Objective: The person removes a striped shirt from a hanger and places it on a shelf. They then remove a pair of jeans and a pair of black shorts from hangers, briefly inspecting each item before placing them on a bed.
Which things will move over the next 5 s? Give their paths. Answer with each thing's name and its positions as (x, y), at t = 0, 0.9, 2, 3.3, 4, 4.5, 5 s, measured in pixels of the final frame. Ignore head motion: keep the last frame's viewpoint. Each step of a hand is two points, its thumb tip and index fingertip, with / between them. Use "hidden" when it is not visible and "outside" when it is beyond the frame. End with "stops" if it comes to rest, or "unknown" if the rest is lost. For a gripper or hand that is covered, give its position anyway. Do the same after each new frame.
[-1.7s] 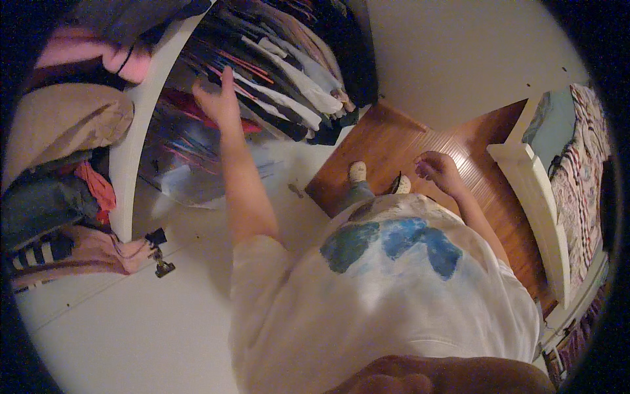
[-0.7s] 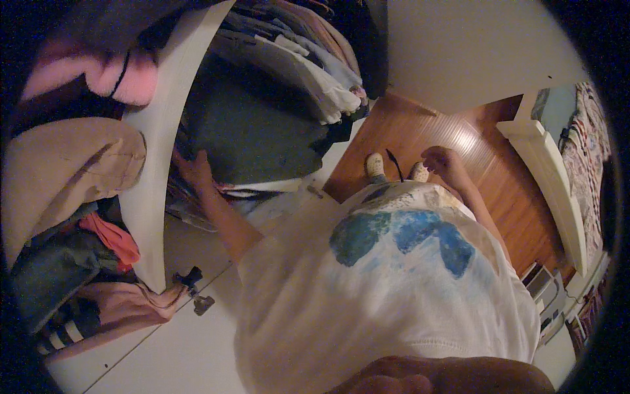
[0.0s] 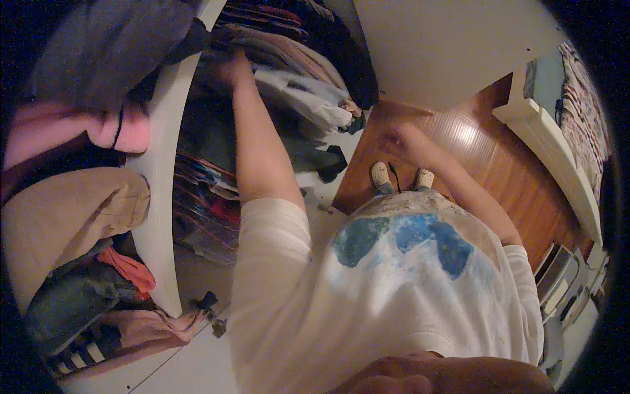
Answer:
bunch of light-colored shirts on hangers: (281, 123) (279, 155) (276, 161) (303, 157) stops
bunch of dark clothes on hangers: (320, 34) (320, 34) (320, 34) (300, 51) (295, 72) (322, 71) (320, 74)
left hand: (237, 49)/(211, 58) (217, 32)/(200, 40) (230, 43)/(196, 53) (202, 87)/(174, 89) (223, 69)/(191, 57) (271, 5)/outside (232, 78)/(226, 76)
right hand: (386, 147)/(379, 141) (389, 164)/(389, 160) (389, 163)/(389, 158) (399, 155)/(397, 150) (394, 159)/(392, 152) (407, 161)/(405, 156) (404, 158)/(405, 156)

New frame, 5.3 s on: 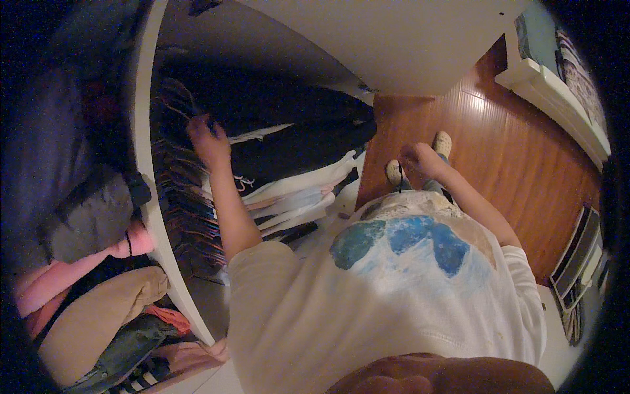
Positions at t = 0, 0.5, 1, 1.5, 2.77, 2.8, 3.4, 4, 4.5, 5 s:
bunch of dark clothes on hangers: (281, 123) (279, 120) (277, 113) (280, 125) (279, 117) (278, 119) (272, 116) (273, 96) (265, 94) (265, 96)
left hand: (218, 122)/(207, 115) (223, 109)/(195, 107) (228, 63)/(203, 56) (222, 123)/(197, 114) (216, 108)/(189, 114) (214, 114)/(185, 121) (235, 127)/(209, 127) (217, 82)/(219, 88) (213, 124)/(195, 127) (231, 112)/(210, 110)
right hand: (404, 161)/(406, 159) (401, 162)/(404, 161) (404, 166)/(399, 165) (403, 164)/(401, 162) (393, 161)/(395, 161) (388, 159)/(390, 159) (370, 174)/(367, 174) (379, 166)/(378, 165) stops

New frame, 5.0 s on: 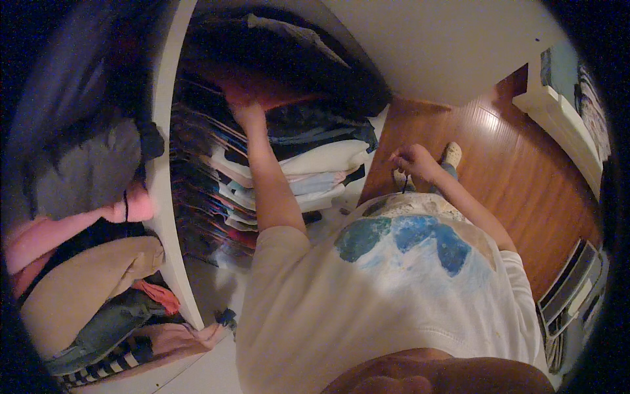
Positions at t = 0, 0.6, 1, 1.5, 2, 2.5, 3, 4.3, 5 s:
blue jeans: hidden hidden hidden hidden (282, 117) (282, 117) (282, 117) (295, 108) (303, 111)
blue hanger: hidden hidden hidden hidden hidden hidden hidden (222, 82) (301, 86)
pink hanger: hidden hidden (247, 140) (244, 143) (241, 145) (228, 165) (229, 159) stops
bunch of dark clothes on hangers: (290, 74) (294, 72) (280, 76) (283, 76) (278, 67) stops
left hand: (252, 85)/(230, 80) (270, 50)/(248, 44) (235, 120)/(207, 124) (236, 84)/(210, 78) (224, 121)/(221, 118) (213, 142)/(212, 137) (214, 136)/(218, 132) (219, 146)/(222, 145) (219, 143)/(223, 143)
right hand: (395, 161)/(394, 160) (399, 164)/(398, 163) (396, 162)/(395, 161) (393, 168)/(393, 167) (382, 171)/(381, 169) (377, 168)/(375, 166) (374, 167)/(371, 164) (220, 84)/(237, 84) (349, 125)/(357, 141)

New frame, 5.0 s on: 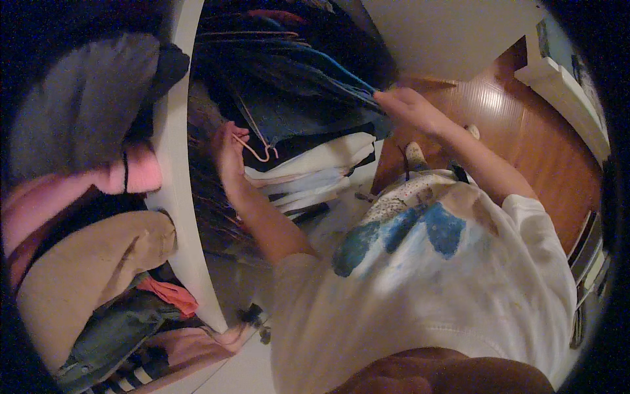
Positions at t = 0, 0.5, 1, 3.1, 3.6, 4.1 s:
blue jeans: (320, 87) (412, 102) (534, 137) (592, 146) (596, 162) (603, 199)
blue hanger: (320, 57) (449, 53) hidden hidden hidden hidden
pink hanger: (241, 140) (248, 123) (243, 139) stops
left hand: (229, 125)/(233, 124) (264, 137)/(244, 137) (507, 59)/(493, 38) (430, 64)/(427, 69) (438, 61)/(438, 67) (429, 59)/(431, 66)
right hand: (375, 97)/(382, 115) (516, 135)/(512, 150) unknown

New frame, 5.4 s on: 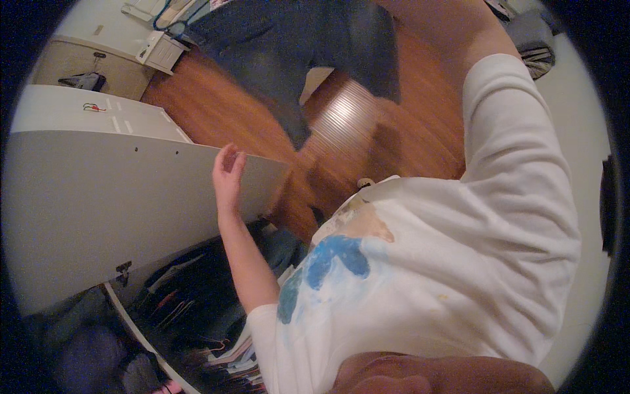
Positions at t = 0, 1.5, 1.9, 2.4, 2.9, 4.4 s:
blue jeans: (300, 49) (296, 73) (314, 123) (316, 189) (271, 262) (267, 251)
blue hanger: (187, 20) hidden (324, 32) (311, 173) (237, 257) (250, 243)
left hand: (242, 154)/(232, 145) (266, 164)/(266, 163) (310, 204)/(306, 201) (283, 214)/(262, 217) (236, 273)/(237, 279) (208, 344)/(218, 346)

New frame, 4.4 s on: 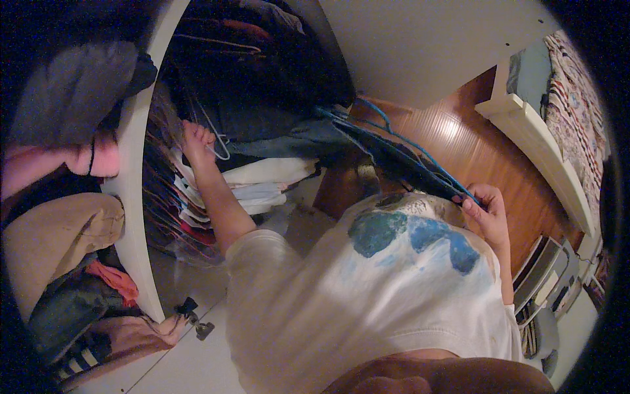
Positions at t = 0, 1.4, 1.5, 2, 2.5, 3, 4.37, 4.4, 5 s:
blue jeans: (399, 165) (372, 160) (373, 155) (367, 155) (384, 168) (406, 164) (269, 112) (273, 115) (280, 121)
blue hanger: (399, 138) (381, 135) (380, 129) (371, 122) (389, 137) (400, 101) hidden hidden hidden
dark blue jeans: (276, 146) (276, 146) (276, 146) (276, 146) (254, 127) (279, 173) (293, 238) (290, 238) (329, 205)
pink hanger: hidden hidden hidden hidden (196, 127) (185, 198) (219, 273) (218, 273) (325, 202)
bunch of dark clothes on hangers: (266, 59) (263, 56) (259, 55) (246, 54) stops
left hand: (185, 119)/(192, 133) (227, 41)/(209, 31) (217, 42)/(205, 37) (191, 121)/(171, 125) (162, 112)/(165, 110) (217, 232)/(220, 221) (256, 330)/(254, 311) (257, 329)/(255, 311) (331, 267)/(339, 249)
right hand: (463, 206)/(465, 201) (443, 208)/(449, 210) (444, 204)/(450, 203) (444, 199)/(448, 193) (457, 214)/(461, 207) (472, 180)/(469, 179) (206, 68)/(218, 66) (208, 68)/(218, 65) (343, 215)/(332, 203)

